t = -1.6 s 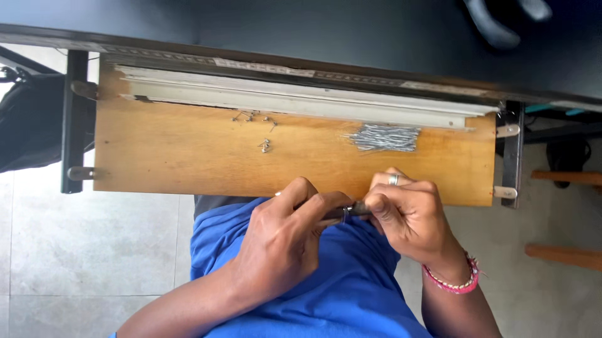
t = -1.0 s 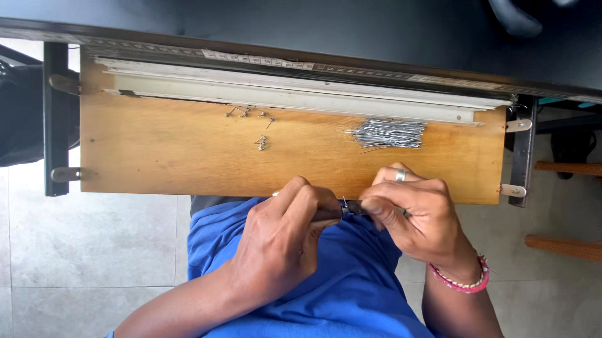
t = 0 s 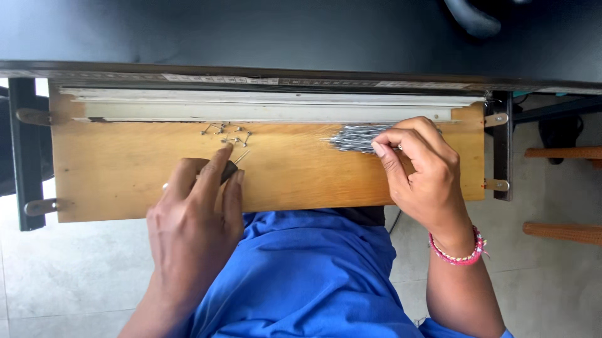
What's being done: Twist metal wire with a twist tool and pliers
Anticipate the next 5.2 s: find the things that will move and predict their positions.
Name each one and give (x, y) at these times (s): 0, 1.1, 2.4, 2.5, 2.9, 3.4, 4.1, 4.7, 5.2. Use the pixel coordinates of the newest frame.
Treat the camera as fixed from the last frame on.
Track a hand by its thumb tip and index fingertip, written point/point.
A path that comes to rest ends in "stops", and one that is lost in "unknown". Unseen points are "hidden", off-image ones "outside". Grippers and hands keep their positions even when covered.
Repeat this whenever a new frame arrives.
dark-handled mandrel tool with metal pin: (229, 170) (297, 225) (308, 227) (307, 228) (308, 229) (312, 230) (186, 183) (248, 172) (310, 223)
cylindrical twist tool with hollow tip: hidden (378, 224) (334, 218) (337, 219) (340, 222) (346, 221) (393, 162) (396, 148) (383, 226)
thin metal wire: hidden (337, 225) (321, 244) (321, 245) (321, 225) (323, 231) hidden hidden hidden
left hand: (235, 173)/(228, 149) (311, 236)/(316, 218) (290, 228)/(324, 206) (287, 234)/(318, 211) (287, 235)/(310, 223) (292, 231)/(322, 210) (193, 188)/(185, 187) (265, 171)/(251, 140) (310, 232)/(322, 212)
right hand: (381, 139)/(379, 142) (351, 226)/(343, 224) (337, 222)/(328, 208) (329, 233)/(337, 214) (335, 227)/(339, 214) (330, 229)/(331, 211) (371, 162)/(374, 162) (380, 142)/(377, 146) (351, 223)/(351, 221)

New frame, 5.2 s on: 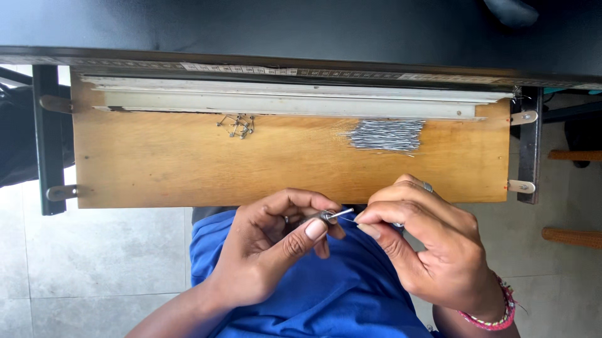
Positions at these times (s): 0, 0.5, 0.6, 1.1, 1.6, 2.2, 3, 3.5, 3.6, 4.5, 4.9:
dark-handled mandrel tool with metal pin: (322, 219) (314, 223) (311, 222) (312, 212) (320, 219) (321, 221) (286, 204) (220, 176) (238, 187) (315, 224) (304, 224)
cylindrical twist tool with hollow tip: (399, 224) (367, 214) (361, 212) (346, 205) (352, 208) (355, 213) (375, 194) (382, 204) (384, 206) (400, 226) (377, 223)
thin metal wire: (349, 220) (341, 234) (347, 239) (340, 234) (335, 236) (334, 227) (250, 177) (202, 148) stops
thin metal wire: hidden hidden hidden hidden hidden hidden hidden hidden hidden (343, 228) (341, 240)
left hand: (322, 228)/(335, 209) (326, 235)/(335, 218) (325, 229)/(334, 218) (320, 214)/(325, 203) (301, 221)/(333, 201) (296, 228)/(334, 205) (270, 214)/(289, 210) (226, 180)/(217, 176) (247, 192)/(242, 189) (318, 230)/(334, 216) (321, 232)/(329, 219)
right hand: (365, 220)/(365, 219) (360, 230)/(356, 217) (368, 224)/(367, 210) (357, 209)/(356, 202) (341, 221)/(345, 198) (352, 220)/(350, 205) (370, 203)/(362, 187) (390, 142)/(389, 144) (394, 141)/(393, 142) (365, 229)/(363, 228) (377, 222)/(358, 210)

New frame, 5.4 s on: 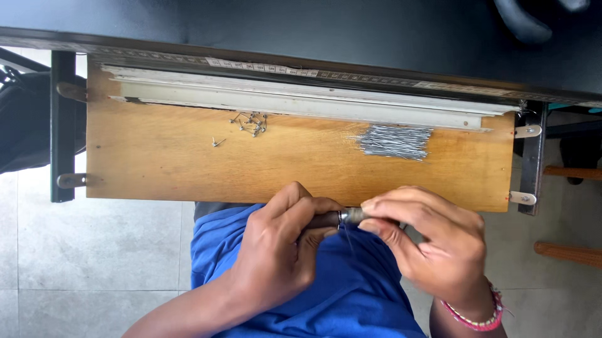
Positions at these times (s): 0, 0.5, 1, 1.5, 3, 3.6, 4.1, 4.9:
dark-handled mandrel tool with metal pin: (325, 220) (333, 223) (326, 226) (331, 230) (294, 201) (326, 225) (309, 223) (320, 220)
cylindrical twist tool with hollow tip: (357, 215) (367, 217) (362, 222) (360, 224) hidden (415, 233) (382, 217) (356, 220)
thin metal wire: (348, 239) (346, 242) (343, 213) (344, 230) (237, 153) stops
thin metal wire: hidden hidden hidden hidden hidden (356, 229) (345, 242) (338, 225)
left hand: (316, 224)/(335, 210) (311, 224)/(343, 205) (305, 229)/(329, 216) (314, 228)/(346, 212) (312, 208)/(305, 192) (327, 233)/(342, 219) (330, 232)/(334, 222) (318, 224)/(332, 216)
right hand: (364, 221)/(369, 211) (351, 231)/(354, 207) (360, 217)/(360, 220) (370, 223)/(350, 218) (401, 145)/(399, 147) (384, 234)/(374, 229) (392, 230)/(393, 216) (365, 226)/(370, 219)

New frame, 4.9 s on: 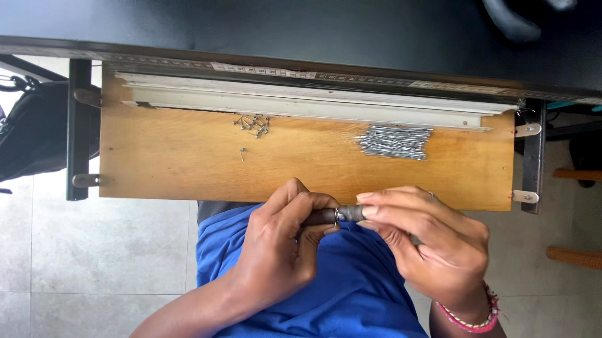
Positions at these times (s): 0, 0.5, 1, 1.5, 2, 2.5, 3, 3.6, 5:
dark-handled mandrel tool with metal pin: (321, 216) (334, 223) (327, 223) (334, 229) (324, 225) (203, 170) (250, 170) (326, 243) (322, 232)
cylindrical twist tool with hollow tip: (355, 213) (359, 217) (362, 218) (360, 224) (354, 222) hidden hidden (403, 241) (357, 230)
thin metal wire: (338, 220) (347, 238) (343, 235) (344, 228) (339, 223) hidden hidden hidden hidden
thin metal wire: hidden hidden hidden hidden hidden hidden hidden (357, 245) (340, 233)
left hand: (320, 220)/(333, 211) (313, 223)/(348, 206) (302, 231)/(338, 210) (322, 227)/(350, 212) (300, 229)/(325, 229) (218, 163)/(199, 172) (272, 163)/(256, 159) (324, 249)/(340, 236) (331, 236)/(338, 221)
right hand: (363, 220)/(368, 212) (365, 217)/(357, 214) (350, 226)/(359, 212) (370, 217)/(385, 236) (357, 215)/(354, 222) (399, 152)/(400, 145) (414, 142)/(413, 145) (387, 250)/(371, 254) (364, 230)/(371, 223)

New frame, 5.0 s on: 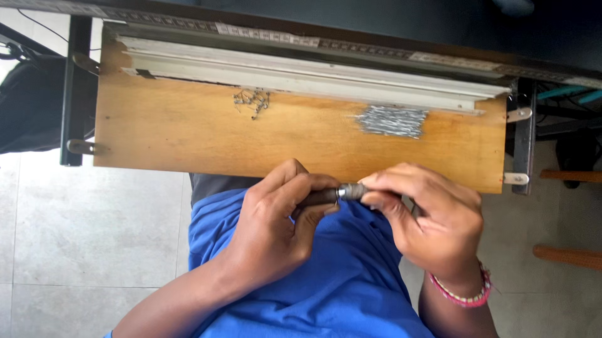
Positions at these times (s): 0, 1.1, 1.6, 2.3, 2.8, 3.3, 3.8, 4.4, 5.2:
dark-handled mandrel tool with metal pin: (321, 197) (329, 216) (315, 211) (207, 140) (291, 187) (321, 259) (305, 255) (310, 239) (318, 241)
cylindrical twist tool with hollow tip: (356, 192) (363, 214) (355, 210) hidden hidden hidden (390, 258) (353, 249) (354, 240)
thin metal wire: (339, 197) (344, 219) (331, 210) hidden hidden hidden hidden hidden hidden
thin metal wire: hidden hidden hidden hidden hidden hidden (324, 258) (331, 248) (337, 270)
left hand: (330, 202)/(336, 186) (308, 222)/(347, 203) (301, 215)/(334, 200) (230, 138)/(204, 133) (310, 192)/(304, 173) (323, 276)/(335, 248) (327, 270)/(333, 246) (312, 241)/(326, 233) (312, 240)/(337, 226)
right hand: (363, 192)/(369, 184) (380, 213)/(379, 230) (342, 229)/(354, 204) (394, 135)/(394, 132) (401, 125)/(398, 128) (373, 270)/(362, 265) (380, 267)/(369, 244) (364, 255)/(368, 251) (338, 249)/(347, 237)

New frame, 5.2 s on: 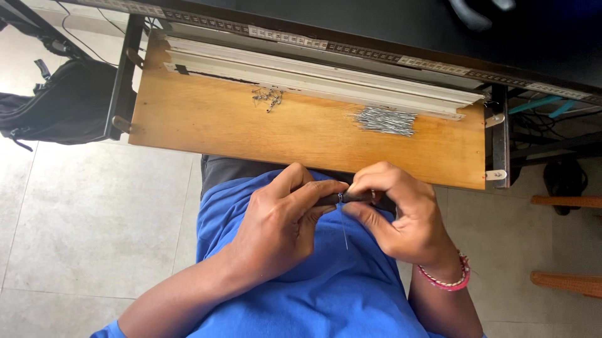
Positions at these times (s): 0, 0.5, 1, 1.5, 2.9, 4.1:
dark-handled mandrel tool with metal pin: (327, 200) (330, 200) (329, 199) (321, 194) (307, 169) (323, 200)
cylindrical twist tool with hollow tip: (358, 195) (360, 197) (362, 194) (351, 189) hidden (372, 198)
thin metal wire: (343, 223) (346, 199) (342, 198) (338, 187) hidden hidden
left hand: (321, 200)/(343, 185) (316, 201)/(347, 184) (320, 198)/(345, 186) (318, 193)/(324, 193) (321, 175)/(317, 156) (336, 209)/(343, 199)
right hand: (344, 205)/(353, 192) (374, 186)/(378, 211) (352, 211)/(358, 181) (351, 186)/(349, 194) (397, 121)/(393, 124) (381, 212)/(375, 209)

